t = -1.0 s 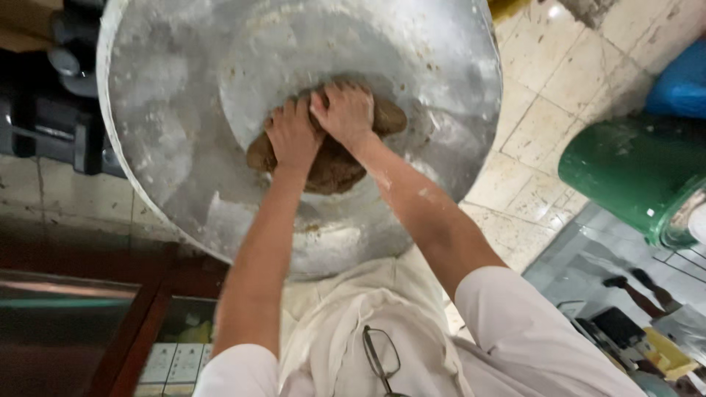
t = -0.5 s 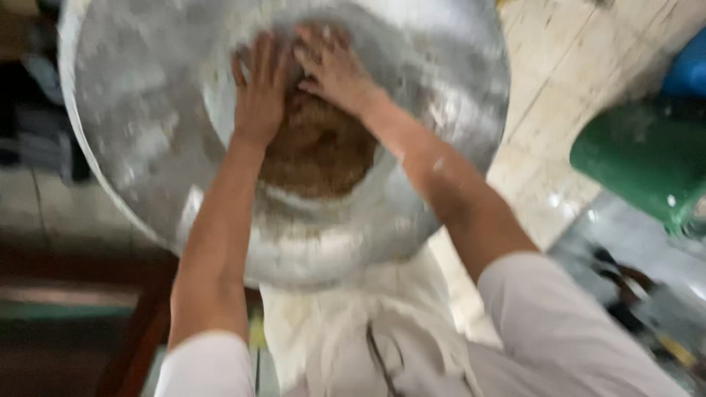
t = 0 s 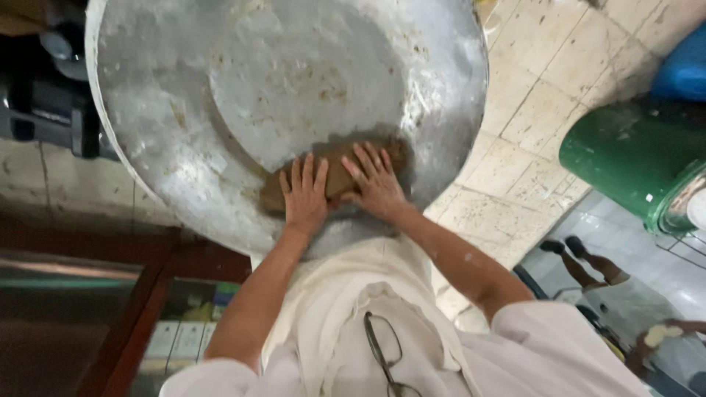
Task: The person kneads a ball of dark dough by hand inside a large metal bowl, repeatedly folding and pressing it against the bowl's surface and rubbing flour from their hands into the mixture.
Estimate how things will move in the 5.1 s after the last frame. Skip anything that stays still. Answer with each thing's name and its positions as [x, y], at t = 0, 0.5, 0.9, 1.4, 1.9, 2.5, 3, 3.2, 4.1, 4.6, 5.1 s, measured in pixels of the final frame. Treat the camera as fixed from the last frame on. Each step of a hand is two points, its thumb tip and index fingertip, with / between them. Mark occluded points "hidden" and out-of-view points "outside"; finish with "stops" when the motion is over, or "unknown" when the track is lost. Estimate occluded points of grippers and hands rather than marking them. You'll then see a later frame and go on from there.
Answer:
dark brown dough ball: [334, 174] [331, 161] [367, 146] [329, 36] [330, 87] [345, 87] [324, 95] [330, 103] [342, 179] [356, 170] [402, 82]
left hand: [343, 194]/[324, 151] [292, 152]/[287, 162] [311, 159]/[313, 154] [317, 111]/[296, 77] [341, 22]/[333, 5] [332, 68]/[316, 44] [314, 39]/[306, 30] [322, 81]/[316, 60] [281, 183]/[273, 168] [315, 139]/[331, 135] [132, 98]/[24, 82]
right hand: [342, 194]/[343, 152] [373, 134]/[384, 134] [404, 125]/[405, 109] [310, 95]/[316, 73] [344, 35]/[349, 19] [360, 88]/[365, 90] [321, 34]/[326, 33] [328, 89]/[333, 68] [397, 177]/[399, 160] [398, 163]/[379, 157] [394, 126]/[433, 102]

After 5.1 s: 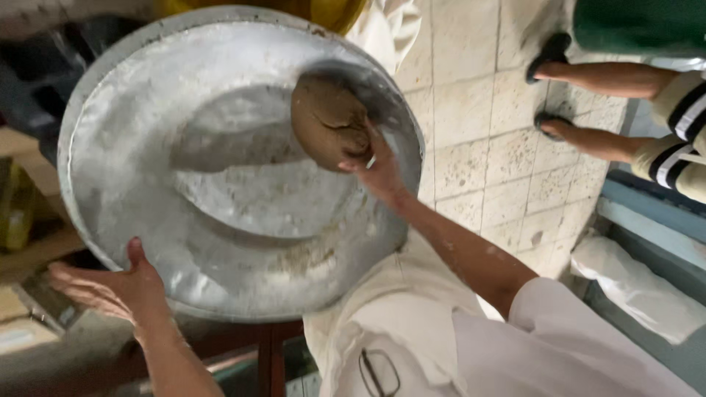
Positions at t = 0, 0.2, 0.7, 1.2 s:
dark brown dough ball: [330, 121] [345, 120] [271, 156] [269, 161]
large metal bowl: [240, 163] [243, 165] [258, 161] [258, 165]
left hand: [137, 244]/[68, 270] [135, 248]/[112, 251] [159, 245]/[114, 251] [242, 96]/[240, 101]
right hand: [344, 160]/[366, 121] [380, 124]/[386, 107] [248, 239]/[237, 193] [342, 183]/[331, 203]

